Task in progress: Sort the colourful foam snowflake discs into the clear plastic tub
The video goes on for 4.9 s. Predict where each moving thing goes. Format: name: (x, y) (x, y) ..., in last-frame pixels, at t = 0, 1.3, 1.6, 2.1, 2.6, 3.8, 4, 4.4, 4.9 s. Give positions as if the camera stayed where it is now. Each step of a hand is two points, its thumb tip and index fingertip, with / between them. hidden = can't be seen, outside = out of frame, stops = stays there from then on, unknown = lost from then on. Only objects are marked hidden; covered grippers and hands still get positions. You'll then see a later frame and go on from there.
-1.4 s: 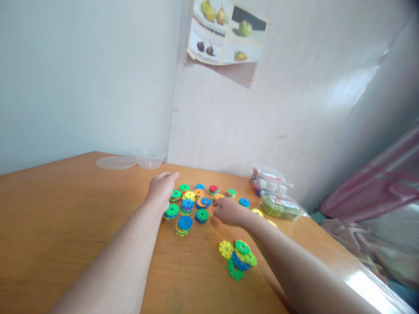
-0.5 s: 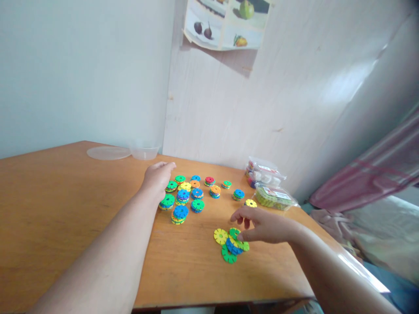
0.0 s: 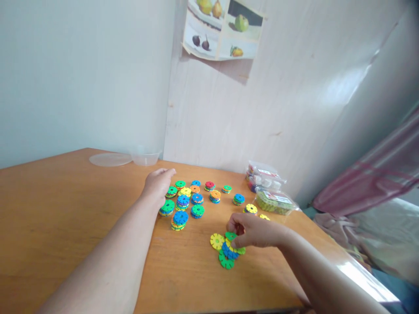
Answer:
yellow snowflake disc: (230, 244) (232, 244) (230, 237) (202, 196) (184, 191) stops
lime green snowflake disc: (241, 250) (241, 250) (241, 250) (241, 250) (241, 250) (208, 208) (199, 206) (198, 209) (198, 209)
yellow snowflake disc: hidden (225, 236) (225, 236) (225, 236) (225, 236) (225, 236) (225, 236) (225, 236) (225, 225)
right hand: (236, 249)/(234, 235) (231, 242)/(234, 234) (229, 238)/(231, 230) (204, 202)/(207, 196) (188, 191)/(192, 186) (206, 220)/(211, 207) (198, 218)/(204, 204) (231, 240)/(223, 226) (229, 237)/(225, 225)

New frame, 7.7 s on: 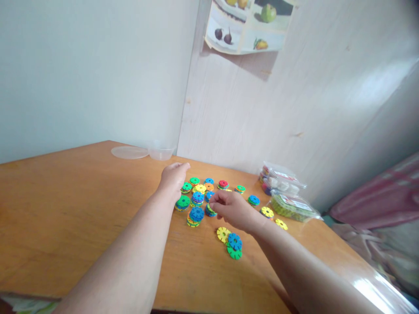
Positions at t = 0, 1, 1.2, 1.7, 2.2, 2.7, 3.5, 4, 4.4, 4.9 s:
blue snowflake disc: (234, 241) (210, 199) (199, 195) stops
green snowflake disc: (234, 252) (234, 252) (234, 252) (234, 252) (230, 231) (214, 207) stops
yellow snowflake disc: (223, 235) (223, 235) (223, 235) (223, 235) (223, 235) (223, 235) (230, 201) (230, 192) stops
lime green snowflake disc: hidden (231, 236) (231, 236) (231, 236) (231, 236) (231, 236) (231, 236) (231, 236) (233, 237) (241, 226)
right hand: (213, 208)/(213, 211) (212, 198)/(214, 199) (204, 193)/(205, 194) (230, 237)/(236, 230) (232, 228)/(236, 228) (223, 210)/(228, 212) (229, 207)/(236, 207) (230, 219)/(235, 219) (232, 246)/(234, 233) (242, 223)/(243, 221)

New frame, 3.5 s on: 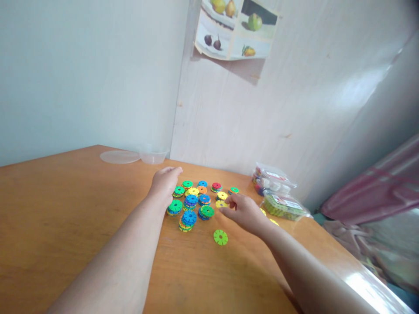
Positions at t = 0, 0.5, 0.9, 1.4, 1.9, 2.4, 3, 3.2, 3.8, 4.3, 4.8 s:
yellow snowflake disc: (222, 204) (222, 195) (222, 195) (222, 195) (222, 195) hidden hidden hidden hidden hidden hidden
lime green snowflake disc: (221, 237) (221, 237) (225, 241) (233, 229) (232, 194) (223, 196) stops
yellow snowflake disc: (274, 222) (274, 222) (274, 222) (274, 222) hidden hidden (271, 223) (273, 223) (263, 207) (260, 212) (260, 212)
left hand: (182, 170)/(180, 174) (182, 170)/(180, 173) (183, 170)/(181, 173) (183, 171)/(181, 172) (182, 170)/(181, 173) (183, 170)/(181, 172) (184, 171)/(181, 173) (184, 171)/(181, 173) (183, 170)/(180, 172) (182, 171)/(180, 172) (171, 168)/(170, 170)
right hand: (222, 210)/(229, 209) (223, 222)/(228, 221) (225, 249)/(228, 237) (235, 226)/(235, 224) (236, 190)/(237, 192) (248, 196)/(247, 196) (270, 225)/(277, 226) (272, 226)/(278, 225) (261, 208)/(262, 206) (266, 205)/(266, 209) (226, 216)/(234, 228)

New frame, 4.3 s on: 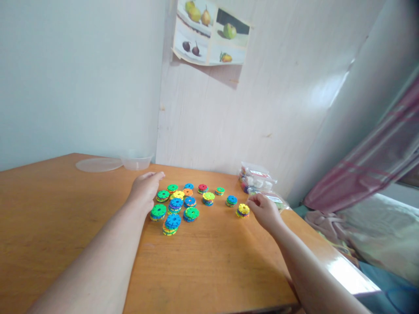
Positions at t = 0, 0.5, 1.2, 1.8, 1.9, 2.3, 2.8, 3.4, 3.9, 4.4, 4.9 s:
clear plastic tub: (137, 161) (137, 161) (137, 161) (137, 161) (137, 161) (137, 161) (137, 161) (137, 161) (137, 161) (141, 161) (171, 153)
clear round plastic lid: (100, 164) (100, 164) (100, 164) (100, 164) (100, 164) (100, 164) (99, 166) (65, 201) (43, 209) stops
left hand: (166, 175)/(164, 177) (154, 173)/(153, 176) (142, 173)/(145, 175) (136, 164)/(136, 162) (137, 165)/(140, 161) (131, 160)/(129, 157) (121, 175)/(115, 172) (74, 208)/(74, 214) (118, 166)/(116, 163) (135, 164)/(136, 165) (155, 158)/(157, 157)
right hand: (249, 202)/(250, 206) (211, 217)/(219, 227) (209, 219)/(219, 230) (207, 222)/(217, 231) unknown

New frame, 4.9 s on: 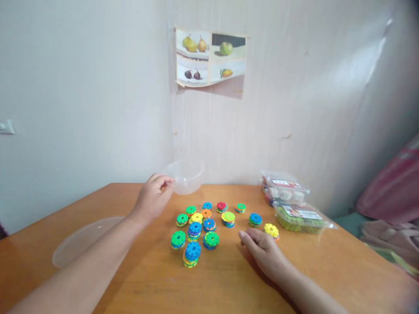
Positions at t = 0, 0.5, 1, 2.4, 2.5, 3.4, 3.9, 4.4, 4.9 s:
clear plastic tub: (184, 177) (263, 272) (256, 271) (256, 271) (256, 271) (256, 271) (256, 271) (255, 271) (253, 270)
yellow snowflake disc: (271, 229) (271, 229) (271, 229) (270, 226) (270, 225) (238, 257) (235, 264) stops
left hand: (169, 185)/(172, 183) (226, 274)/(240, 275) (198, 205)/(198, 198) (196, 201)/(194, 197) (196, 201)/(195, 197) (206, 210)/(207, 206) (217, 220)/(219, 218) (234, 274)/(233, 216) (229, 297)/(232, 219)
right hand: (242, 232)/(247, 247) (314, 224)/(302, 234) (283, 234)/(280, 243) (272, 236)/(270, 224) (272, 234)/(270, 223) (250, 259)/(243, 259) (251, 263)/(239, 260) (280, 237)/(270, 221) (274, 238)/(270, 223)

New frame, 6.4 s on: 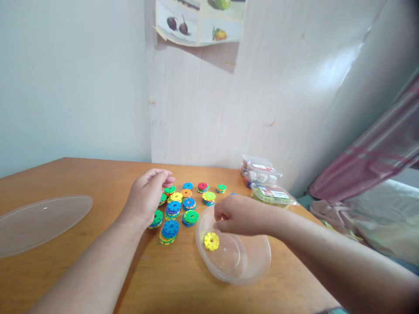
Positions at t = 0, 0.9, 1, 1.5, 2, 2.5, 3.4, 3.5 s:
yellow snowflake disc: (175, 197) (175, 197) (175, 197) (182, 190) (212, 238) (212, 242) stops
left hand: (168, 173)/(171, 176) (155, 173)/(157, 176) (156, 173)/(157, 176) (159, 174)/(160, 176) (168, 175)/(169, 179) (163, 174)/(164, 178) (157, 174)/(158, 177) (158, 174)/(158, 177)
right hand: (219, 228)/(222, 226) (183, 206)/(177, 191) (182, 205)/(176, 192) (188, 199)/(185, 185) (220, 251)/(213, 233) (202, 202)/(200, 197) (181, 205)/(179, 195) (182, 205)/(179, 194)

